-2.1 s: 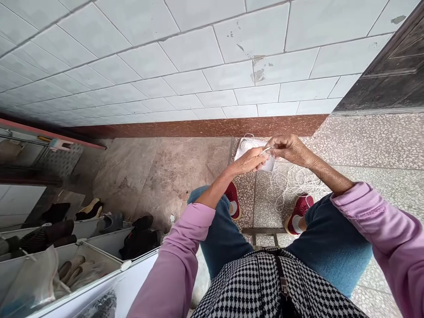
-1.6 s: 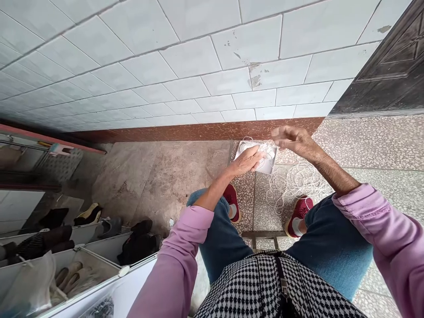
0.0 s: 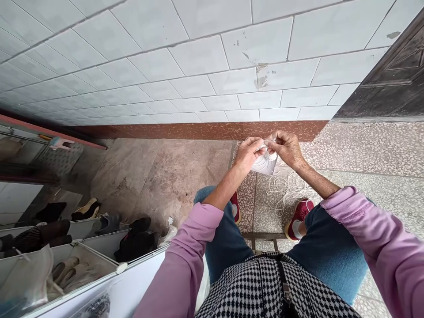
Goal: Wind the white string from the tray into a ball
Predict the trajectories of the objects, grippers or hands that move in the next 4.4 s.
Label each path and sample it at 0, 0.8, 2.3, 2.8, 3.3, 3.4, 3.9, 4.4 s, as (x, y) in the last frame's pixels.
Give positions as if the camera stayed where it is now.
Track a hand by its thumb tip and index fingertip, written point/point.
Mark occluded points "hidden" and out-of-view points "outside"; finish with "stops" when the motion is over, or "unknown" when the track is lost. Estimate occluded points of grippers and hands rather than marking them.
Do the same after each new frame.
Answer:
white string ball: (265, 147) (272, 154) (285, 142) (280, 144) (286, 158) (279, 146) (283, 150) (279, 155)
left hand: (266, 141)/(259, 143) (269, 154)/(263, 152) (282, 151)/(278, 140) (275, 152)/(276, 138) (280, 164)/(279, 162) (277, 154)/(276, 150) (276, 157)/(277, 153) (271, 161)/(273, 158)
right hand: (261, 143)/(268, 145) (272, 141)/(277, 149) (283, 159)/(288, 168) (279, 157)/(286, 166) (279, 149)/(289, 157) (278, 149)/(286, 158) (278, 145)/(289, 154) (276, 150)/(284, 157)

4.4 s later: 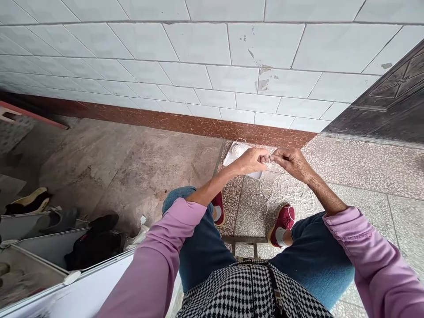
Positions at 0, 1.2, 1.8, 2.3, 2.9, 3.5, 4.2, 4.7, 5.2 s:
white string ball: (271, 162) (270, 159) (272, 160) (267, 158) (275, 149) (265, 140) (266, 148) (275, 150) (267, 146)
left hand: (263, 166)/(265, 164) (263, 161)/(267, 152) (263, 164)/(271, 150) (263, 158)/(265, 151) (270, 156)/(269, 145) (264, 145)/(262, 145) (264, 154)/(263, 148) (272, 158)/(268, 152) (264, 152)/(265, 148)

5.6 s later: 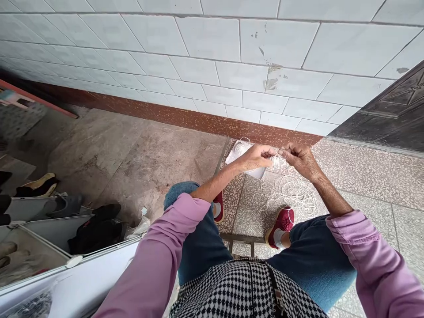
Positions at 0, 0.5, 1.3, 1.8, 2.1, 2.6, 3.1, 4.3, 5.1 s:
white string ball: (279, 162) (277, 153) (279, 151) (279, 160) (272, 148) (275, 143) (274, 150) stops
left hand: (271, 167)/(271, 162) (272, 158)/(276, 149) (273, 156)/(274, 140) (269, 163)/(277, 143) (263, 153)/(267, 136) (270, 151)/(272, 134) (272, 154)/(269, 149) (274, 155)/(271, 149) (274, 156)/(273, 147)
right hand: (275, 152)/(283, 160) (273, 154)/(281, 166) (275, 151)/(282, 161) (273, 150)/(284, 159) (266, 159)/(274, 168) (269, 153)/(279, 158) (268, 155)/(281, 161) (276, 149)/(283, 158) (276, 147)/(282, 157)

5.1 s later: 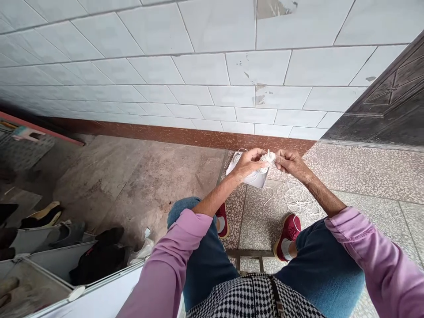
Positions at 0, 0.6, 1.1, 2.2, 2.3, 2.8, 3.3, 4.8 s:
white string ball: (268, 158) (273, 161) (260, 146) (271, 167) (273, 167) (268, 159) (273, 161) (261, 149)
left hand: (270, 165)/(268, 156) (274, 171)/(271, 163) (264, 149)/(261, 145) (274, 169)/(271, 165) (275, 169)/(273, 165) (273, 163)/(268, 158) (275, 167)/(274, 160) (266, 156)/(258, 147)
right hand: (270, 156)/(277, 165) (274, 154)/(283, 162) (267, 163)/(272, 172) (278, 155)/(289, 163) (278, 153)/(290, 161) (277, 153)/(287, 162) (280, 150)/(289, 159) (264, 169)/(269, 176)

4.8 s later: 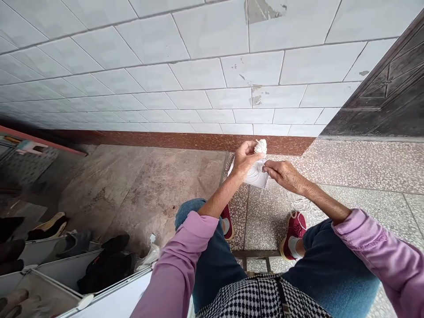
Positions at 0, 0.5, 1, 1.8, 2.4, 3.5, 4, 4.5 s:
white string ball: (261, 148) (274, 154) (271, 157) (272, 152) (268, 157) (193, 129) (167, 133) (194, 140)
left hand: (266, 154)/(258, 146) (274, 160)/(272, 153) (272, 162)/(271, 160) (274, 163)/(265, 155) (269, 151)/(263, 154) (190, 126)/(190, 128) (163, 131)/(161, 131) (193, 137)/(190, 136)
right hand: (264, 167)/(270, 173) (281, 146)/(287, 155) (279, 146)/(286, 155) (270, 155)/(271, 158) (270, 158)/(278, 167) (320, 160)/(326, 166) (333, 158)/(340, 166) (347, 166)/(350, 172)

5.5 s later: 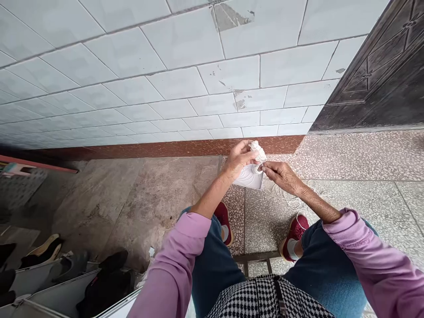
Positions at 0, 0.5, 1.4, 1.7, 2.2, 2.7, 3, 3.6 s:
white string ball: (257, 151) (261, 157) (269, 161) (266, 160) (259, 150) (257, 154) (267, 163) (262, 162)
left hand: (261, 153)/(256, 145) (261, 161)/(261, 156) (269, 167)/(265, 169) (269, 165)/(264, 163) (264, 155)/(257, 154) (259, 158)/(258, 154) (267, 168)/(265, 168) (265, 167)/(263, 163)
right hand: (261, 168)/(266, 177) (269, 159)/(280, 168) (274, 154)/(274, 157) (272, 152)/(280, 159) (257, 165)/(261, 173) (261, 170)/(263, 178) (272, 156)/(282, 166) (268, 160)/(274, 169)

